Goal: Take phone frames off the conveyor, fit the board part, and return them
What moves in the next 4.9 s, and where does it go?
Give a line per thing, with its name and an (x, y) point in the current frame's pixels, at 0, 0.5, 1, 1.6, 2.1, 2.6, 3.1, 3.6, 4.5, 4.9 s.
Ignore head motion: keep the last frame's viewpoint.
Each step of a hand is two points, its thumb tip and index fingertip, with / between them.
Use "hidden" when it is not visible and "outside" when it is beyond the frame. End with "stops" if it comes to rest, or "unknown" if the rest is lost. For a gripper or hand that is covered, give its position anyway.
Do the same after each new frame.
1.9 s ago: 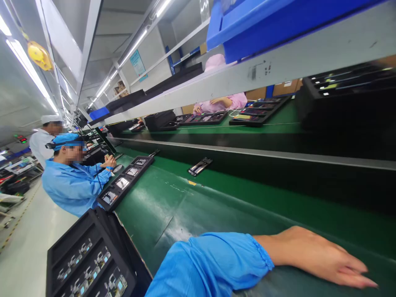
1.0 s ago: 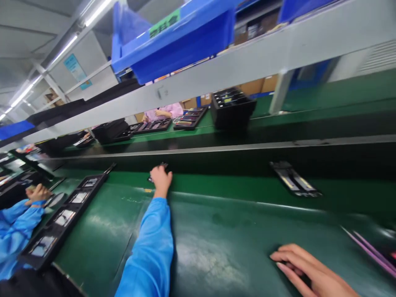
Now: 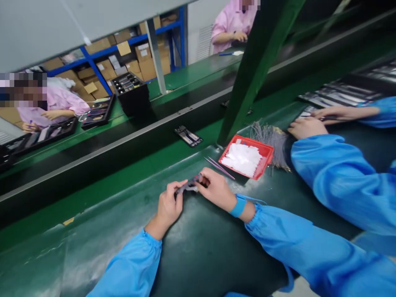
black phone frame with flex cable: (189, 185) (179, 177) (173, 175) (182, 187) (187, 187) (188, 188) (187, 187) stops
white adhesive backing strip: hidden (190, 206) (225, 161) hidden hidden hidden hidden hidden hidden hidden
left hand: (180, 191)/(179, 188) (179, 186)/(177, 180) (173, 182)/(170, 175) (171, 181)/(168, 177) (185, 188)/(176, 179) (186, 189)/(181, 179) (185, 187)/(181, 179) stops
right hand: (193, 181)/(199, 183) (186, 193)/(185, 192) (231, 158)/(232, 160) (195, 192)/(190, 191) (190, 189)/(185, 187) (190, 188)/(186, 186) stops

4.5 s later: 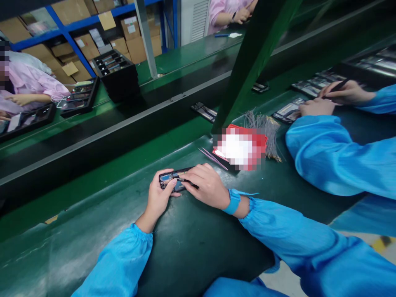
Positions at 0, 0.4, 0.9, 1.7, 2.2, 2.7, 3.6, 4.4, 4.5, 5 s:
black phone frame with flex cable: (179, 180) (178, 179) (173, 172) (183, 175) (177, 179) (178, 187) (182, 199) (184, 202) (183, 201) (174, 197)
left hand: (177, 180)/(171, 172) (177, 179)/(171, 171) (164, 171)/(158, 166) (176, 183)/(169, 175) (171, 177)/(165, 172) (174, 179)/(163, 169) (181, 186)/(174, 177) (184, 189)/(178, 180) (184, 189)/(177, 181) (174, 181)/(163, 176)
right hand: (183, 180)/(179, 178) (183, 179)/(179, 176) (193, 167)/(189, 155) (178, 176)/(189, 156) (182, 176)/(183, 164) (182, 183)/(185, 182) (184, 185)/(176, 171) (184, 189)/(176, 180) (182, 188)/(175, 181) (182, 199)/(177, 178)

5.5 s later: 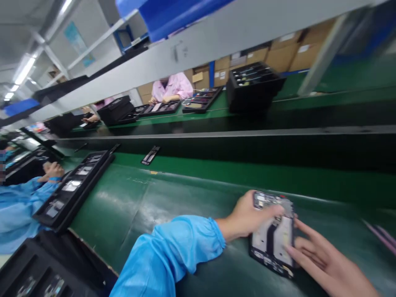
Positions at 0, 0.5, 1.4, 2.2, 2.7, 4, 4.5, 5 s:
black phone frame with flex cable: (272, 233) (260, 227) (246, 167) (259, 160) stops
black phone frame with flex cable: (150, 155) (150, 155) (150, 155) (161, 155) (238, 164) (296, 204) (285, 193) (297, 195)
white adhesive backing strip: hidden hidden hidden hidden hidden (294, 250) (369, 225) hidden
left hand: (284, 208)/(267, 200) (270, 196)/(268, 198) (245, 169)/(237, 167) (166, 157)/(156, 152) (238, 173)/(230, 170) (277, 213)/(276, 208) (273, 203)/(270, 194) (278, 205)/(275, 194)
right hand: (285, 242)/(283, 218) (284, 242)/(278, 211) (308, 227)/(298, 214) (287, 233)/(278, 227) (299, 231)/(284, 219) (284, 228)/(285, 225) outside (321, 235)/(301, 218)

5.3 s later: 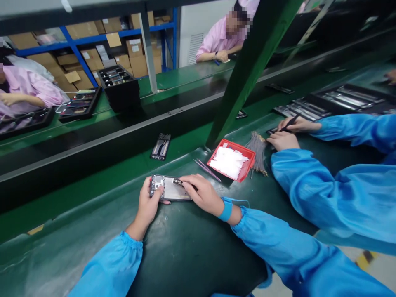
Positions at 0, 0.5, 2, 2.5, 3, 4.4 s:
black phone frame with flex cable: (171, 188) (176, 188) (173, 185) (176, 181) (182, 187) (178, 205)
left hand: (162, 185)/(158, 177) (173, 190)/(163, 180) (165, 183)/(159, 177) (164, 186)/(158, 178) (174, 196)/(167, 187) (181, 197)/(175, 188)
right hand: (184, 184)/(179, 186) (178, 191)/(174, 188) (182, 187)/(176, 180) (186, 178)/(186, 165) (176, 188)/(185, 169) (177, 192)/(176, 185)

